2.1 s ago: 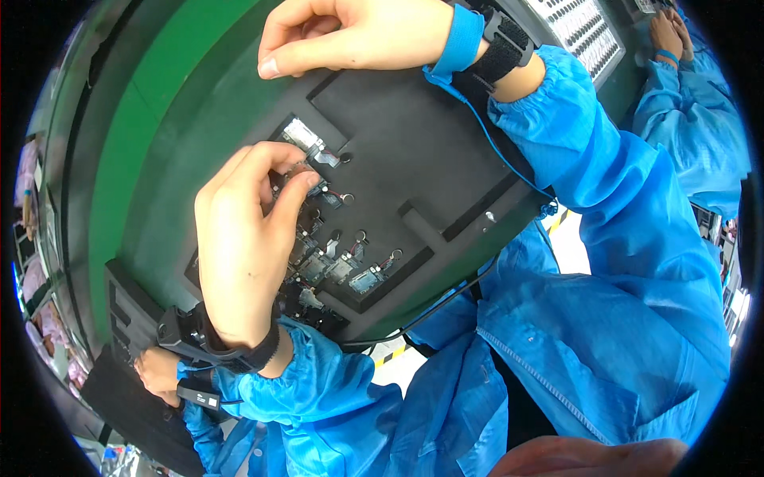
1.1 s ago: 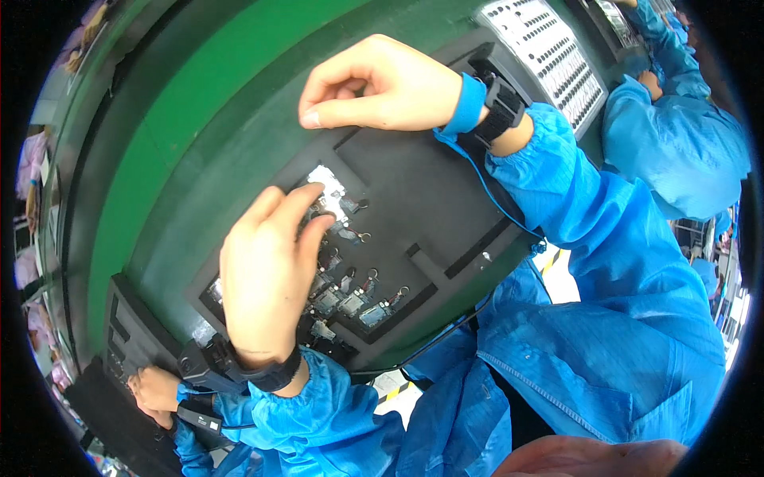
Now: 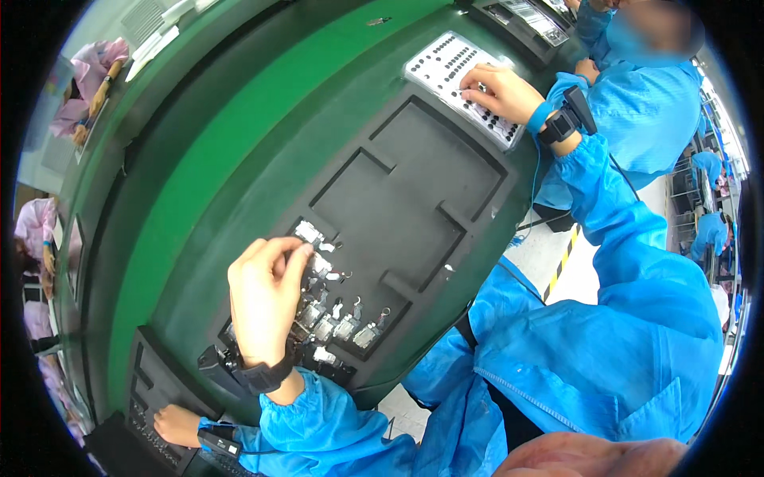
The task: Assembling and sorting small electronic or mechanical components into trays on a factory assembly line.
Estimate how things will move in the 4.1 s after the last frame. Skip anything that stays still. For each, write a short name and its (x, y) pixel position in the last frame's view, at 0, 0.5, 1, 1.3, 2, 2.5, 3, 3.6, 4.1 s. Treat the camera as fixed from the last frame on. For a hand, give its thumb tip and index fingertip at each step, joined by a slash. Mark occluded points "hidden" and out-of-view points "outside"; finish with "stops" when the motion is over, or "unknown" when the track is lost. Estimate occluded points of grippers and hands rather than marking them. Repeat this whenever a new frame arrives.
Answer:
tiny black round component: hidden (472, 77) (335, 160) (278, 207) (308, 192) hidden hidden (314, 203) (312, 206)
left hand: (305, 255)/(295, 246) (280, 239)/(272, 233) (302, 221)/(297, 211) (271, 218)/(280, 214) (296, 204)/(295, 205) (305, 212)/(297, 214) (321, 215)/(311, 208) (308, 228)/(299, 230) (301, 236)/(296, 238)
right hand: (467, 96)/(466, 88) (467, 74)/(469, 72) (355, 145)/(351, 144) (289, 193)/(287, 189) (318, 193)/(308, 185) (319, 190)/(321, 185) (328, 208)/(321, 200) (311, 220)/(313, 212) (308, 226)/(311, 217)

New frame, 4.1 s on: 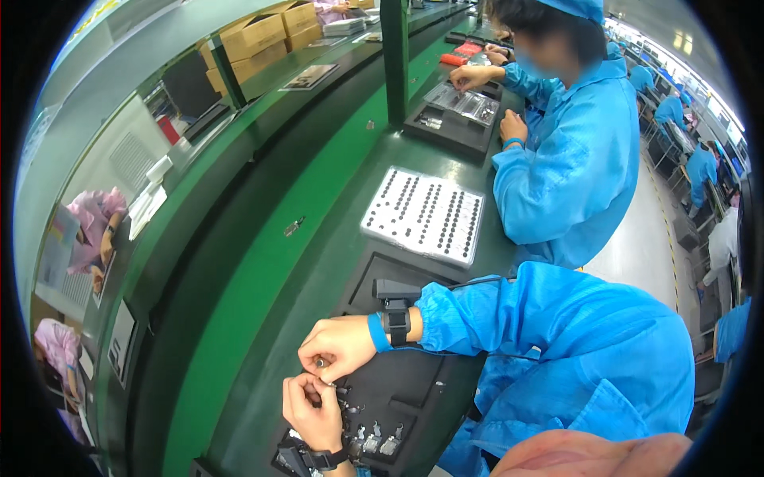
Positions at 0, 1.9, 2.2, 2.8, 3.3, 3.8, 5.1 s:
small metal module with flex cable: (294, 227) (294, 227) (294, 227) (274, 269) (230, 307) (282, 364) (295, 366)
tiny black round component: (321, 361) (310, 366) hidden hidden hidden hidden (310, 337)
left hand: (318, 383)/(315, 385) (288, 386)/(290, 388) (262, 317)/(259, 317) (263, 278)/(265, 268) (227, 315)/(213, 299) (278, 364)/(264, 354) (302, 365)/(291, 353)
right hand: (321, 377)/(322, 369) (312, 378)/(313, 369) (285, 332)/(283, 328) (281, 326)/(277, 324) (282, 317)/(281, 314) (289, 327)/(289, 322) (310, 347)/(307, 342)

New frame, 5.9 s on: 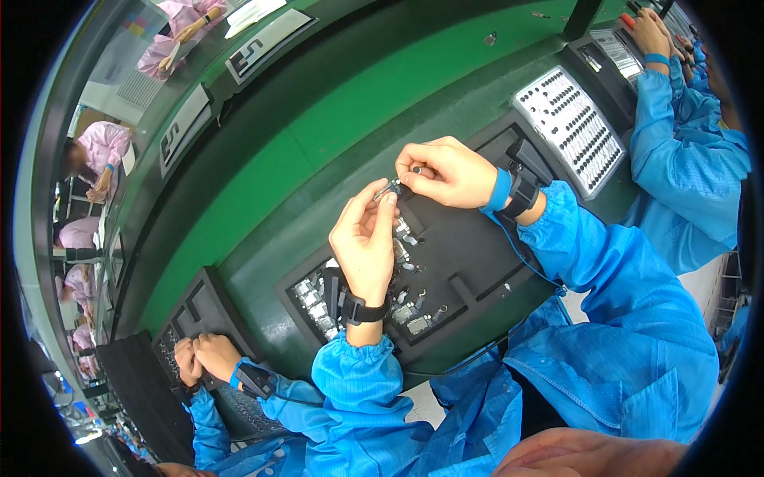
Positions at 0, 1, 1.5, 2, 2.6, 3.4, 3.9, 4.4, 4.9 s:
small metal module with flex cable: (388, 190) (384, 189) (386, 191) (385, 191) (390, 192) (397, 199) (356, 222) (413, 256) (410, 251)
right hand: (407, 178)/(406, 173) (404, 176)/(405, 172) (404, 177)/(406, 173) (403, 177)/(405, 173) (407, 181)/(405, 175) (405, 193)/(404, 191) (407, 131)/(397, 127) (399, 125)/(394, 122) (500, 55)/(484, 16)

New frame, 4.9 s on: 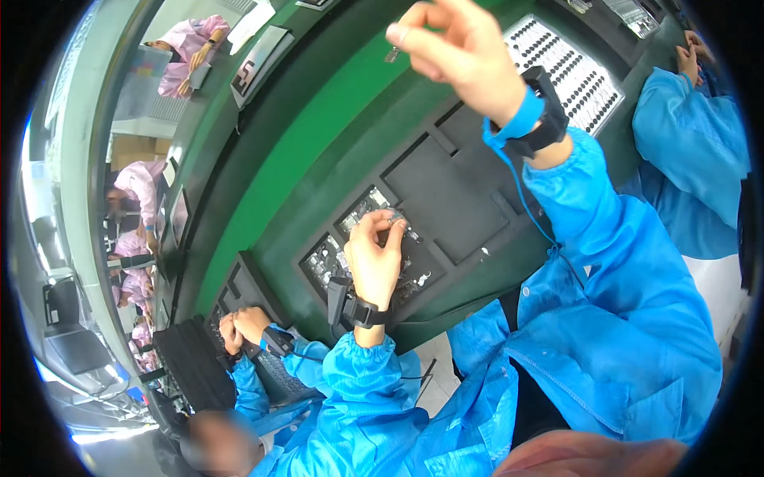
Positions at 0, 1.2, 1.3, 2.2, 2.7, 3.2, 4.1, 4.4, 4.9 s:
small metal module with flex cable: (392, 54) (392, 54) (392, 54) (359, 88) (330, 168) (349, 157) hidden hidden hidden
left hand: (400, 222)/(388, 215) (376, 211)/(364, 202) (348, 168)/(337, 164) (353, 93)/(351, 86) (346, 158)/(340, 144) (367, 156)/(357, 142) (334, 168)/(334, 167) (334, 166)/(330, 168) (335, 164)/(325, 163)
right hand: (393, 35)/(379, 1) (416, 77)/(411, 57) (415, 76)/(410, 56) (428, 58)/(426, 51) (519, 74)/(514, 57) (498, 54)/(496, 54) (330, 161)/(329, 162) stops

